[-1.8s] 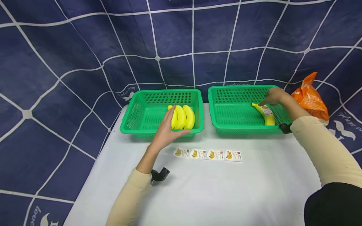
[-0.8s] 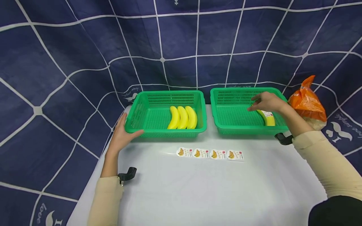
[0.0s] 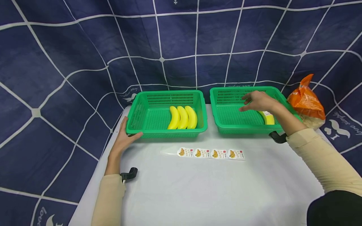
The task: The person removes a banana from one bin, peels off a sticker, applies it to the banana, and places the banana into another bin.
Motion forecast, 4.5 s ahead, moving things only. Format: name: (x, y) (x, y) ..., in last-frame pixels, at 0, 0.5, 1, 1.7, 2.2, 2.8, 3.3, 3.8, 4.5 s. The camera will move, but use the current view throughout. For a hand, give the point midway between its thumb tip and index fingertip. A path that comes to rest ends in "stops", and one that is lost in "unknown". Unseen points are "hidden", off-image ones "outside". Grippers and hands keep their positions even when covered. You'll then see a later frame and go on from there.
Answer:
yellow banana: (175, 117) (175, 117) (175, 117) (175, 117) (175, 117) (175, 117) (175, 115) (175, 116) (174, 109)
right hand: (240, 105) (236, 104) (226, 101) (189, 99) (177, 102) (175, 106) (172, 110) (172, 111) (173, 104)

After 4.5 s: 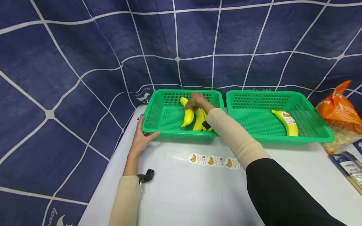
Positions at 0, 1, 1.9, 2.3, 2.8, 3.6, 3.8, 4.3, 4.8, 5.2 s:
yellow banana: (189, 112) (210, 112) (238, 150) (243, 183) (240, 195) (238, 193) (238, 194) stops
left hand: (147, 124) (147, 123) (148, 123) (148, 124) (148, 125) (148, 132) (158, 138) (189, 165) stops
right hand: (186, 106) (206, 104) (232, 145) (238, 177) (236, 189) (235, 188) (235, 189) (235, 188) (234, 188) (234, 181)

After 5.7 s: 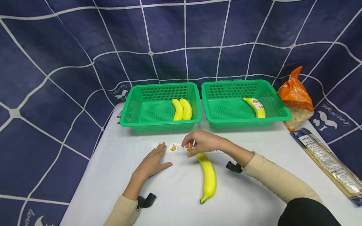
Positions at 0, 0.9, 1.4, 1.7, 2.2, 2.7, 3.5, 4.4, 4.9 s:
white sticker with banana picture: (176, 148) (176, 148) (176, 148) (176, 148) (174, 147) (174, 147) (178, 145) (198, 145) (205, 155)
left hand: (166, 157) (166, 157) (165, 157) (165, 156) (166, 156) (165, 156) (164, 156) (160, 149) (171, 151)
right hand: (183, 153) (168, 151) (167, 150) (166, 150) (164, 150) (165, 149) (171, 146) (196, 142) (203, 150)

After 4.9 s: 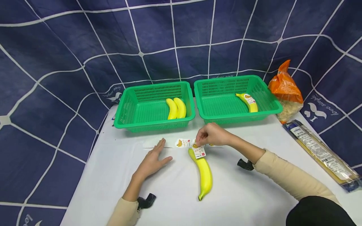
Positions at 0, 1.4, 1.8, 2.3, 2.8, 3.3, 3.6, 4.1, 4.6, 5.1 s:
white sticker with banana picture: (199, 151) (201, 159) stops
right hand: (196, 147) (198, 154) (198, 155) (198, 155) (199, 154) (199, 155) (200, 159) (205, 169) (204, 161) (202, 158)

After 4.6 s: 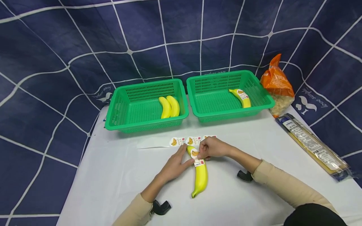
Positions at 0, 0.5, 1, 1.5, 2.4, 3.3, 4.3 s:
left hand: (189, 153) (188, 150) (190, 154) (189, 155) (185, 146) (194, 127) (202, 105)

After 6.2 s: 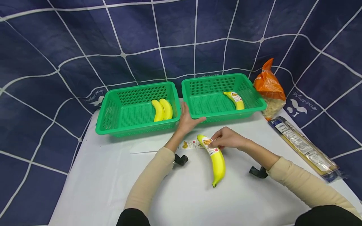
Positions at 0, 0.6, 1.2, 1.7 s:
yellow banana: (217, 159) (226, 126) (227, 98) (228, 94)
white sticker with banana picture: (210, 146) (220, 115) (222, 88) (224, 85)
right hand: (210, 146) (219, 114) (221, 86) (225, 84)

